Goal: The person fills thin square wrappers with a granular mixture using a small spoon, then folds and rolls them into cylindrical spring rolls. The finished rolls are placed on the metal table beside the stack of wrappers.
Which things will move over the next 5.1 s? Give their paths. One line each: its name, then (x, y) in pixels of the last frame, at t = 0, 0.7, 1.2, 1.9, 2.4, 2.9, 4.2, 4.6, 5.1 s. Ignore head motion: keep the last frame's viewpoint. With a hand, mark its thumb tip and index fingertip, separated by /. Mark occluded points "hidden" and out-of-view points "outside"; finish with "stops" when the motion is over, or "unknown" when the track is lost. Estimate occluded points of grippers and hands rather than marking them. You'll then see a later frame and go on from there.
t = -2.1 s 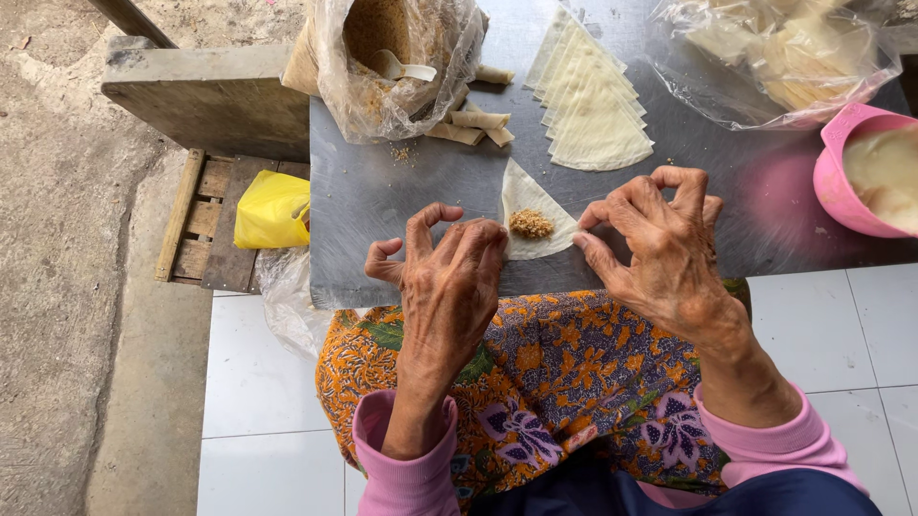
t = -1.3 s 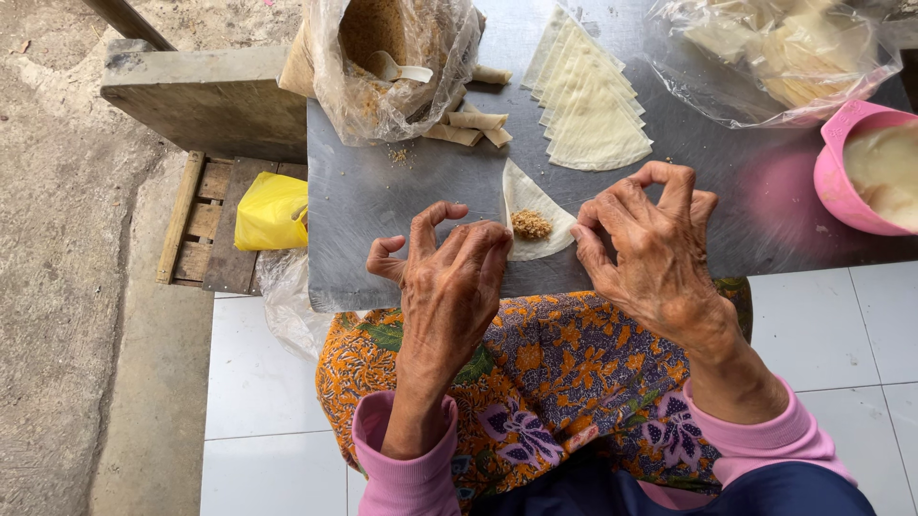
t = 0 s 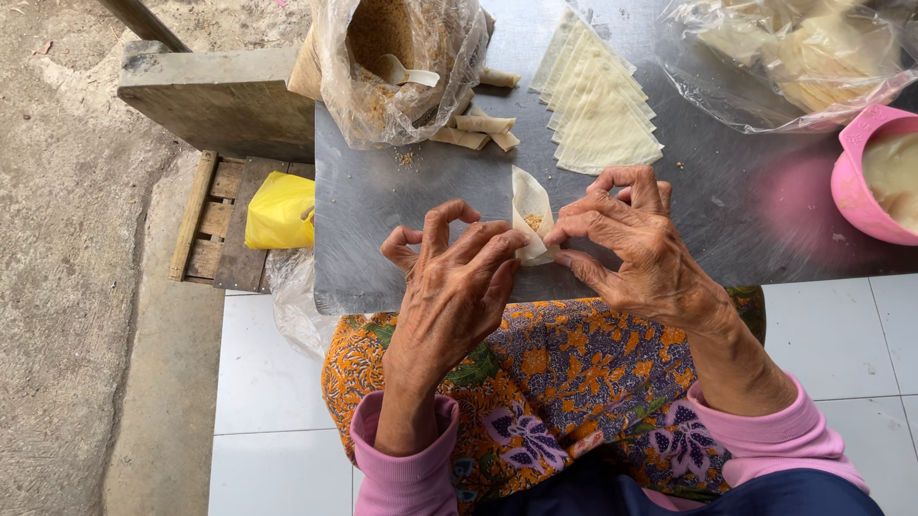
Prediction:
thin triangular spring roll wrapper: (532, 219) (534, 219) (534, 214) (529, 216) (530, 212) (531, 211) (530, 209) (526, 214) (527, 201)
left hand: (513, 268)/(522, 241) (517, 256)/(517, 238) (522, 242)/(519, 230) (505, 234)/(519, 222) (523, 246)/(521, 224) (519, 238)/(519, 224) (508, 230)/(519, 215) (500, 223)/(510, 179) (517, 233)/(523, 218)
right hand: (554, 264)/(552, 235) (544, 266)/(553, 234) (549, 233)/(557, 218) (548, 217)/(539, 211) (539, 241)/(544, 219) (540, 242)/(543, 222) (544, 223)/(540, 207) (540, 230)/(540, 221) (542, 223)/(540, 207)

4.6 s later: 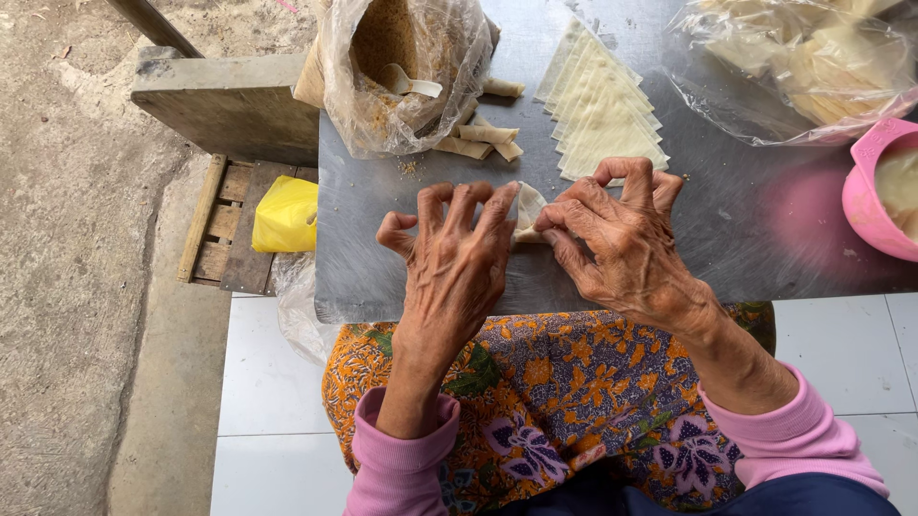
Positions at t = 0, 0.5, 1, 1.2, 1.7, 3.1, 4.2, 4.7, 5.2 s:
thin triangular spring roll wrapper: (529, 221) (530, 208) (531, 208) (528, 203) (526, 198) (531, 212) (544, 221) (547, 224) (538, 225)
left hand: (503, 230)/(513, 186) (520, 240)/(526, 225) (517, 240)/(524, 227) (512, 238)/(529, 218) (503, 233)/(526, 206) (521, 232)/(523, 221) (533, 249)/(537, 218) (506, 265)/(517, 229) (518, 270)/(524, 243)
right hand: (544, 237)/(544, 228) (545, 230)/(544, 214) (541, 233)/(546, 213) (539, 228)/(546, 209) (536, 227)/(541, 200) (538, 224)/(547, 206) (554, 196)/(548, 168) (582, 259)/(580, 226) (552, 258)/(559, 230)

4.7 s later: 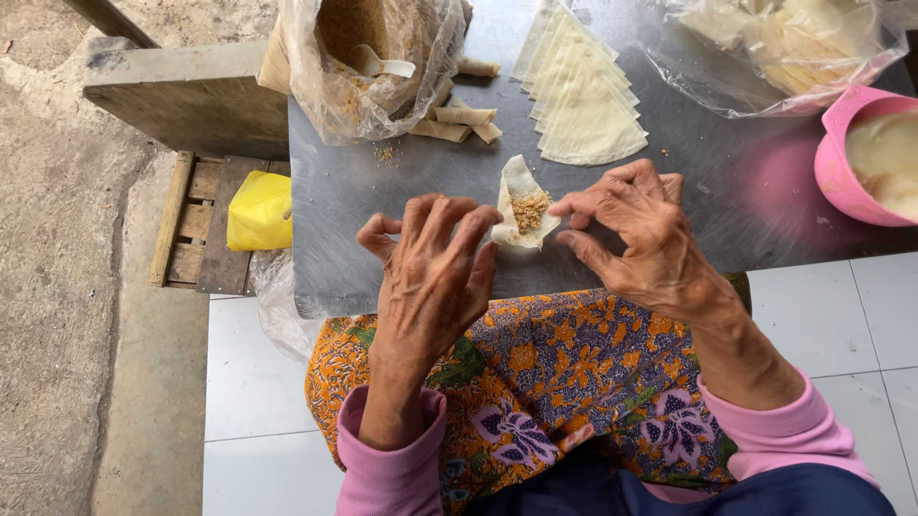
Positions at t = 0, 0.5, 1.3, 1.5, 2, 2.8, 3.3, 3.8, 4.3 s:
thin triangular spring roll wrapper: (525, 211) (517, 211) (512, 217) (513, 218) (511, 211) (505, 210) (504, 203) (503, 201) (500, 195)
left hand: (486, 254)/(494, 217) (498, 259)/(503, 231) (504, 249)/(506, 227) (501, 249)/(505, 225) (506, 264)/(509, 231) (494, 239)/(499, 212) (490, 244)/(495, 217) (485, 237)/(496, 216) (471, 231)/(489, 202)
right hand: (562, 245)/(558, 211) (532, 245)/(537, 216) (525, 252)/(530, 233) (523, 246)/(525, 220) (518, 238)/(521, 216) (520, 232)/(521, 209) (513, 235)/(521, 207) (513, 220)/(518, 200) (505, 218)/(519, 196)

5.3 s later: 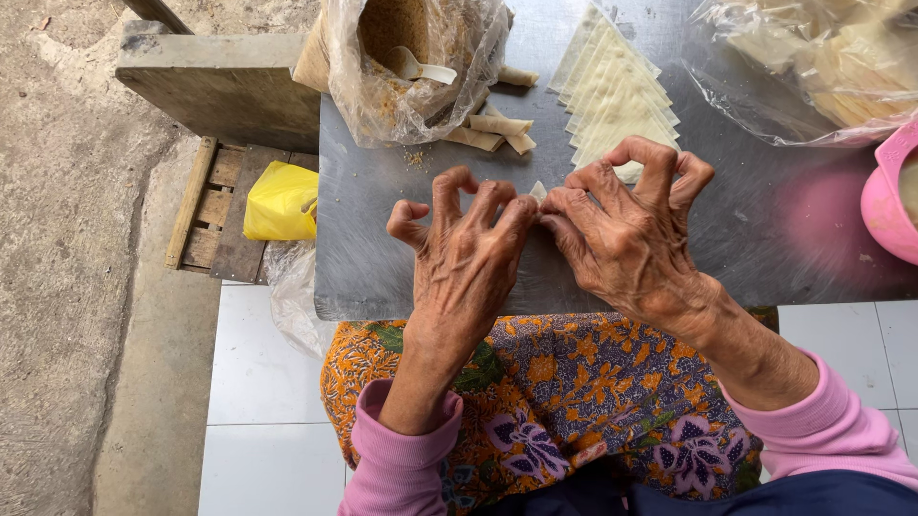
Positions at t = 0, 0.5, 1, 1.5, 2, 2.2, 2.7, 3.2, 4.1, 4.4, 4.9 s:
thin triangular spring roll wrapper: (539, 198) (536, 198) (524, 179) (532, 118) (493, 119) stops
thin triangular spring roll wrapper: (627, 126) (627, 126) (627, 126) (627, 126) (627, 126) (627, 126) (627, 126) (627, 126) (612, 122) (612, 128) (641, 90)
left hand: (508, 228)/(529, 207) (511, 229)/(530, 195) (446, 200)/(381, 149) (441, 213)/(371, 145) (443, 217)/(385, 152) (453, 222)/(408, 160) (470, 262)/(406, 217) (548, 373)/(498, 342) (588, 197)/(613, 143) (593, 198)/(613, 146) (592, 197)/(600, 157)
right hand: (541, 218)/(556, 201) (544, 215)/(548, 197) (526, 211)/(530, 163) (533, 139)/(545, 115) (593, 157)/(591, 134) (622, 207)/(619, 185) (494, 304)/(528, 216) (667, 271)/(689, 239) (638, 142)/(638, 139) (637, 143)/(636, 136) (687, 59)/(674, 75)

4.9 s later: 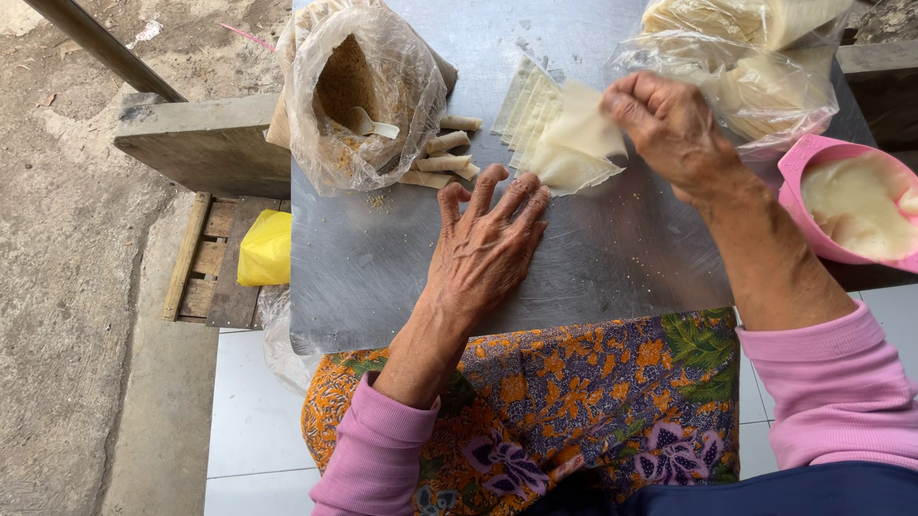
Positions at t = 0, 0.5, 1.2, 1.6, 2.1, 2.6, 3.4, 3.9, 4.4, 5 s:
thin triangular spring roll wrapper: (582, 126) (570, 70) (482, 276) (495, 280) stops
small white plastic spoon: (374, 126) (374, 126) (374, 126) (369, 132) (381, 106) (434, 105) (539, 256) (539, 251) (379, 112) (431, 88)
left hand: (538, 229)/(541, 192) (523, 239)/(532, 199) (444, 315)/(436, 273) (445, 323)/(432, 276) (443, 320)/(433, 273) (446, 337)/(423, 292) (447, 323)/(434, 301) (441, 317)/(432, 304) (448, 328)/(435, 310) (452, 333)/(436, 316)
right hand: (610, 101)/(603, 114) (588, 45)/(585, 67) (493, 329)/(490, 298) (372, 135)/(363, 122) (403, 76)/(392, 92) (486, 91)/(471, 94) (592, 244)/(578, 244) (596, 252)/(587, 250) (375, 92)/(371, 100) (479, 69)/(462, 76)

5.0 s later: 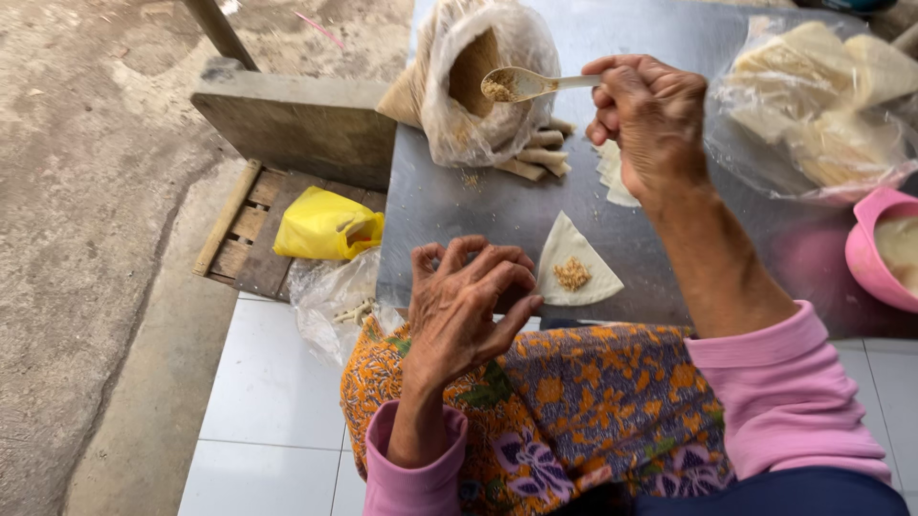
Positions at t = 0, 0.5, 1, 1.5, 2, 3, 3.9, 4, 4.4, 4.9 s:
small white plastic spoon: (542, 85) (605, 250) (608, 265) (608, 269) (609, 275) (479, 106) stops
left hand: (540, 302)/(527, 284) (540, 295)/(528, 284) (540, 291)/(530, 283) (541, 289)/(529, 284) (541, 290)/(531, 285) (541, 291)/(532, 285) (567, 301)/(565, 283) (563, 311)/(568, 283) (570, 306)/(571, 285) (568, 298)/(567, 280)
right hand: (609, 70)/(591, 73) (675, 239)/(657, 238) (671, 269)/(665, 266) (677, 275)/(668, 272) (674, 286)/(669, 282) (584, 205)/(582, 190) (600, 299)/(608, 282) (607, 299)/(604, 280) (597, 301)/(603, 277) (584, 320)/(597, 286)

